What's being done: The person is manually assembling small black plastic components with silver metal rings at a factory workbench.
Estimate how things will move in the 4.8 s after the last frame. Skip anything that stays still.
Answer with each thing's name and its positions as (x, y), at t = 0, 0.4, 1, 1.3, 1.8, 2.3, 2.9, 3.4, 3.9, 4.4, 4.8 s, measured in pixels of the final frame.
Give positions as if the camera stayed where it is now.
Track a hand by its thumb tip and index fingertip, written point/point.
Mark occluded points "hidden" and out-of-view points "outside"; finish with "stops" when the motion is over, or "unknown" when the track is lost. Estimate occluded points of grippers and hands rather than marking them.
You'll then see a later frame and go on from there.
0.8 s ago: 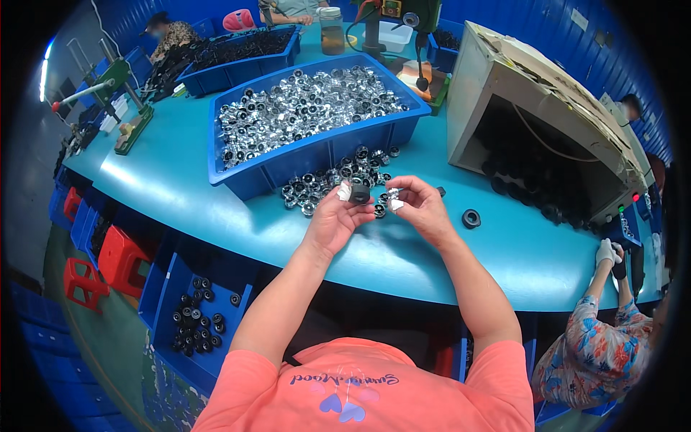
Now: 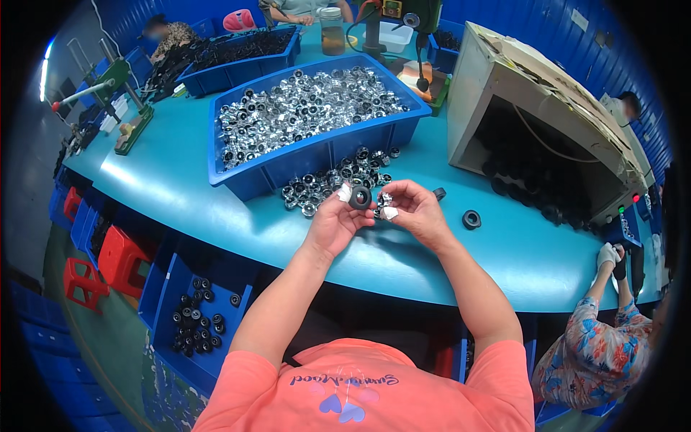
black plastic ring: (360, 197) (362, 199) (361, 199) (363, 200) (368, 202) (368, 203) (367, 201) (370, 201) (375, 206) (283, 244) hidden
silver metal hub: (384, 200) (384, 201) (385, 199) (381, 201) (373, 204) (370, 205) (371, 203) (371, 201) (376, 205) (285, 244) hidden
black plastic ring: (438, 194) (438, 194) (438, 194) (438, 194) (438, 194) (438, 194) (438, 194) (438, 194) (438, 194) (438, 194) (420, 189)
left hand: (339, 187)/(361, 193) (344, 190)/(361, 195) (344, 190)/(362, 194) (344, 191)/(360, 193) (360, 199)/(371, 190) (370, 208)/(375, 196) (365, 206)/(373, 191) (374, 216)/(375, 188) (382, 223)/(381, 194) (296, 258)/(287, 227) (229, 281)/(222, 255)
right hand: (384, 214)/(384, 191) (385, 215)/(384, 191) (385, 214)/(382, 191) (381, 217)/(379, 195) (376, 216)/(376, 196) (380, 216)/(372, 198) (376, 211)/(372, 198) (383, 207)/(375, 197) (386, 202)/(379, 199) (438, 182)/(442, 174) (420, 198)/(420, 184)

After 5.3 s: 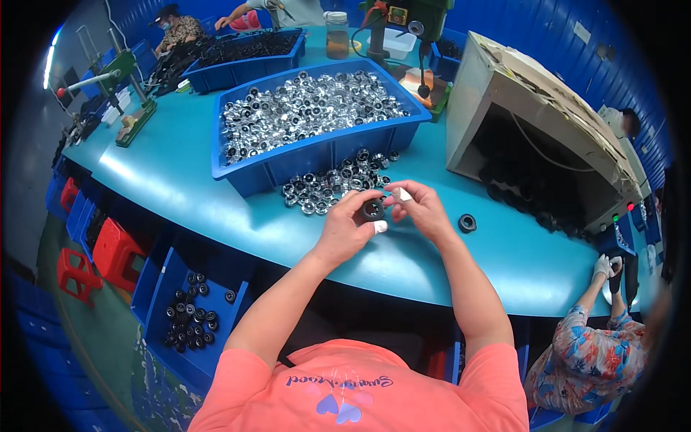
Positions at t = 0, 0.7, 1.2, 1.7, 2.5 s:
black plastic ring: (373, 210) (361, 210) (357, 206) (351, 204) (358, 205)
left hand: (381, 229)/(380, 198) (373, 226)/(367, 201) (351, 206)/(366, 196) (336, 197)/(357, 189) (346, 208)/(356, 190)

